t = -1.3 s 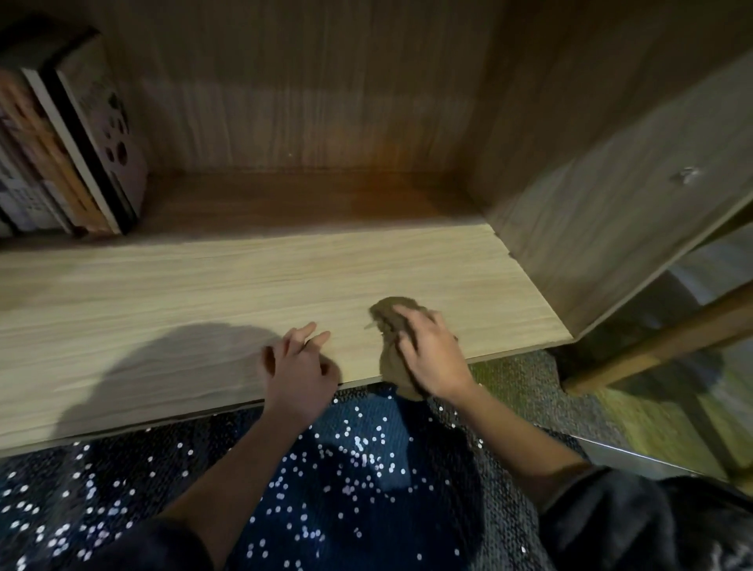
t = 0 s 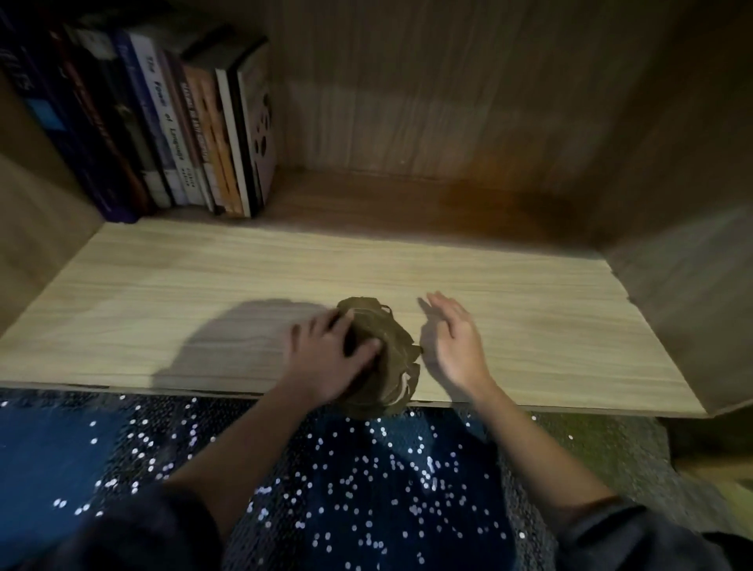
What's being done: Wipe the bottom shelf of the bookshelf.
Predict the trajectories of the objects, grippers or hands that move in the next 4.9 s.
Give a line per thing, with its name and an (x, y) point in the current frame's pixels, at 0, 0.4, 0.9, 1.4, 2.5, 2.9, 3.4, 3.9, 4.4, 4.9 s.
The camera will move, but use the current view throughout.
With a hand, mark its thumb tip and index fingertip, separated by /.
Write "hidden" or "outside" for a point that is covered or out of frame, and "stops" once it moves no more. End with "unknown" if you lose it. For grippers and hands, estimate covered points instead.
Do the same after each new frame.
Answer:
olive-brown rag: (374, 357) (311, 331) (278, 263) (380, 249) (168, 268) (201, 341) (243, 452) (296, 386) (314, 365) (350, 330)
left hand: (376, 340)/(347, 301) (316, 339)/(327, 301) (282, 273)/(284, 235) (398, 252)/(412, 240) (177, 270)/(189, 242) (202, 359)/(246, 325) (243, 437)/(268, 421) (275, 417)/(281, 333) (276, 328)/(271, 322) (308, 286)/(303, 280)
right hand: (442, 313)/(429, 290) (426, 334)/(416, 305) (442, 288)/(439, 268) (461, 288)/(449, 269) (298, 306)/(294, 287) (301, 324)/(292, 306) (328, 390)/(300, 381) (305, 378)/(301, 361) (354, 335)/(353, 334) (394, 311)/(392, 299)

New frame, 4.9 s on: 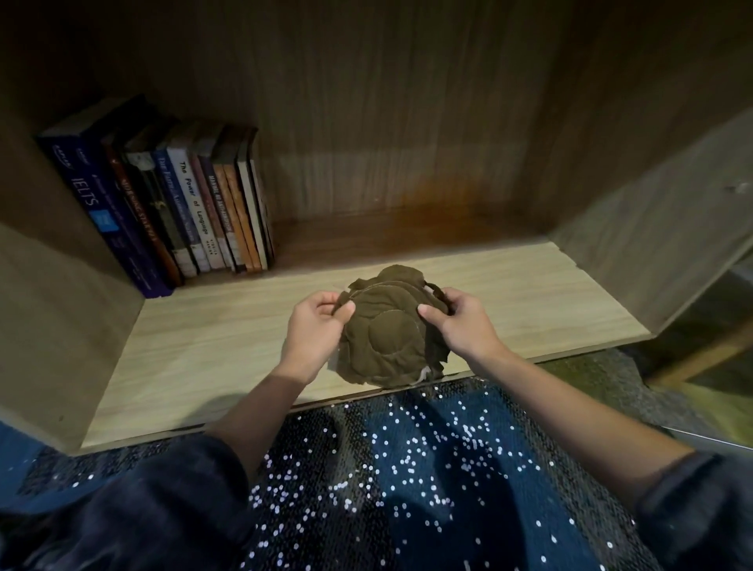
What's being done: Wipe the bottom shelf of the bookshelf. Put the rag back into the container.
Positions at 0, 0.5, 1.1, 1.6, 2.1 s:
olive-brown rag: (391, 327) (442, 287) (649, 119) hidden outside
left hand: (351, 304)/(349, 299) (413, 284)/(414, 274) (558, 161)/(564, 151) unknown
right hand: (419, 306)/(416, 298) (455, 262)/(454, 263) (730, 92)/(687, 95) unknown

